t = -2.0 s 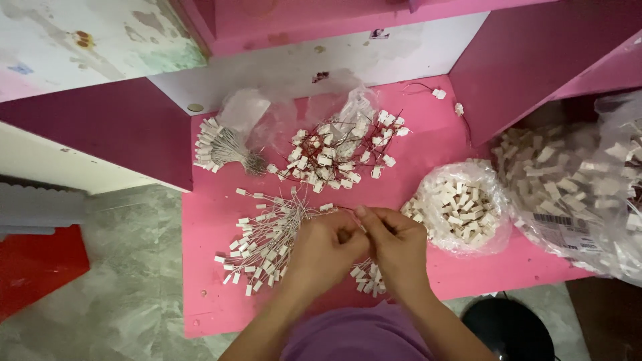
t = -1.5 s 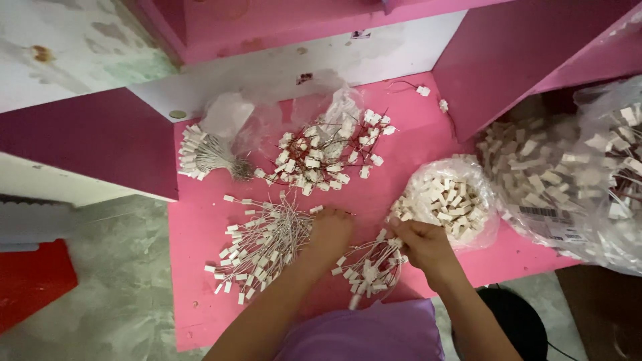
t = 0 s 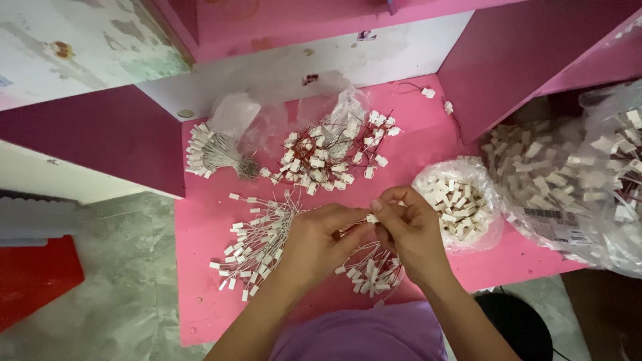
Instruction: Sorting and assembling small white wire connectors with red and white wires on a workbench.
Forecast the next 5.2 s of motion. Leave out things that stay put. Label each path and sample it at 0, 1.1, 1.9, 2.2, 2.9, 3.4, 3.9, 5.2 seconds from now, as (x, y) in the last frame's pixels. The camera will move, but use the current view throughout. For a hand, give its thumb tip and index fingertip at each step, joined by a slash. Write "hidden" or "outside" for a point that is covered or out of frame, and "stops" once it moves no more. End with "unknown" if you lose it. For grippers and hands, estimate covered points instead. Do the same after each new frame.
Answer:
white connector assembly with wires: (371, 219) (372, 236) hidden hidden hidden hidden hidden hidden
white connector with red wires: hidden hidden (349, 185) (351, 191) (356, 194) (346, 227) (317, 266) (304, 273)
small white connector housing: hidden hidden hidden hidden (377, 224) (372, 217) (366, 209) (365, 223)
left hand: (368, 230)/(368, 212) (369, 244)/(371, 231) (349, 195)/(350, 176) (339, 186)/(339, 170) (347, 180)/(350, 177) (335, 172)/(343, 171) (361, 218)/(367, 216) (347, 243)/(343, 249)
right hand: (378, 202)/(379, 205) (382, 232)/(379, 245) (373, 192)/(358, 207) (359, 190)/(354, 197) (368, 192)/(348, 205) (354, 225)/(352, 236) (376, 197)/(368, 205) (379, 209)/(365, 215)

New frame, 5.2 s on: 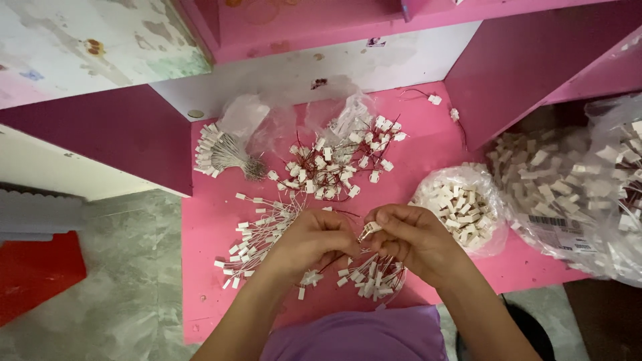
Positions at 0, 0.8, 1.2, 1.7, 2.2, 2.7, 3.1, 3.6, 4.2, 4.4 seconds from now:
white connector with red wires: (310, 278) (303, 281) (320, 265) hidden hidden hidden hidden hidden hidden hidden
small white connector housing: (370, 229) (369, 234) (367, 227) (365, 229) (362, 231) (388, 247) (372, 238) (374, 232) stops
left hand: (353, 249)/(349, 254) (348, 248)/(347, 253) (356, 239)/(362, 241) (354, 237)/(354, 246) (353, 234)/(356, 238) (347, 224)/(338, 223) (354, 218)/(354, 211) (366, 225)/(366, 215) (365, 236)/(369, 221) (364, 239)/(366, 223)
right hand: (385, 215)/(370, 221) (375, 224)/(364, 228) (374, 217)/(364, 222) (371, 219)/(359, 223) (370, 221)/(359, 221) (392, 232)/(393, 250) (375, 227)/(374, 240) (378, 223)/(369, 229) (384, 219)/(382, 221) (379, 219)/(380, 224)

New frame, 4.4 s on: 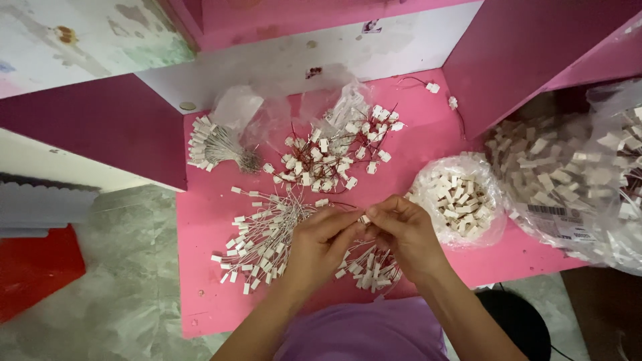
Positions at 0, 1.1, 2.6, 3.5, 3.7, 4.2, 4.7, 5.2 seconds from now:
white connector with red wires: hidden (324, 252) (329, 315) hidden hidden hidden hidden (386, 237)
small white connector housing: (365, 219) (360, 229) hidden (349, 232) (353, 228) (366, 225) (378, 222) (389, 220)
white connector with white wires: hidden (222, 263) (300, 248) (271, 297) (270, 308) (276, 306) (310, 265) (336, 234)
left hand: (358, 228)/(360, 212) (219, 264)/(216, 251) (298, 199)/(306, 196) (328, 233)/(333, 241) (334, 249)/(337, 259) (334, 243)/(331, 255) (338, 243)/(336, 255) (338, 212)/(342, 214)
right hand: (374, 208)/(375, 214) (362, 214)/(360, 222) (310, 279)/(305, 276) (349, 212)/(345, 221) (355, 206)/(347, 222) (345, 219)/(342, 224) (340, 217)/(335, 224) (391, 216)/(388, 222)

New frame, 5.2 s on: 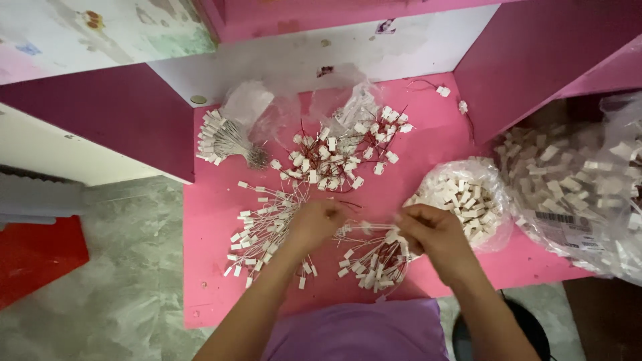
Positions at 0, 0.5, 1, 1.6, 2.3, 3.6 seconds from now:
small white connector housing: (397, 221) (394, 242) (386, 236) (386, 239) (383, 221) hidden
white connector with white wires: (343, 233) (337, 284) (344, 264) (331, 257) hidden hidden
bunch of assembled white connectors: (376, 268) (376, 268) (376, 268) (376, 268) (376, 268) (389, 259)
left hand: (345, 211)/(349, 213) (347, 226)/(342, 222) (343, 216)/(340, 213) (351, 215)/(337, 209) (374, 225)/(379, 216) (385, 264)/(380, 250)
right hand: (400, 217)/(396, 222) (393, 226)/(396, 243) (388, 225)/(386, 235) (387, 227)/(390, 244) (392, 213)/(387, 214) (399, 253)/(387, 263)

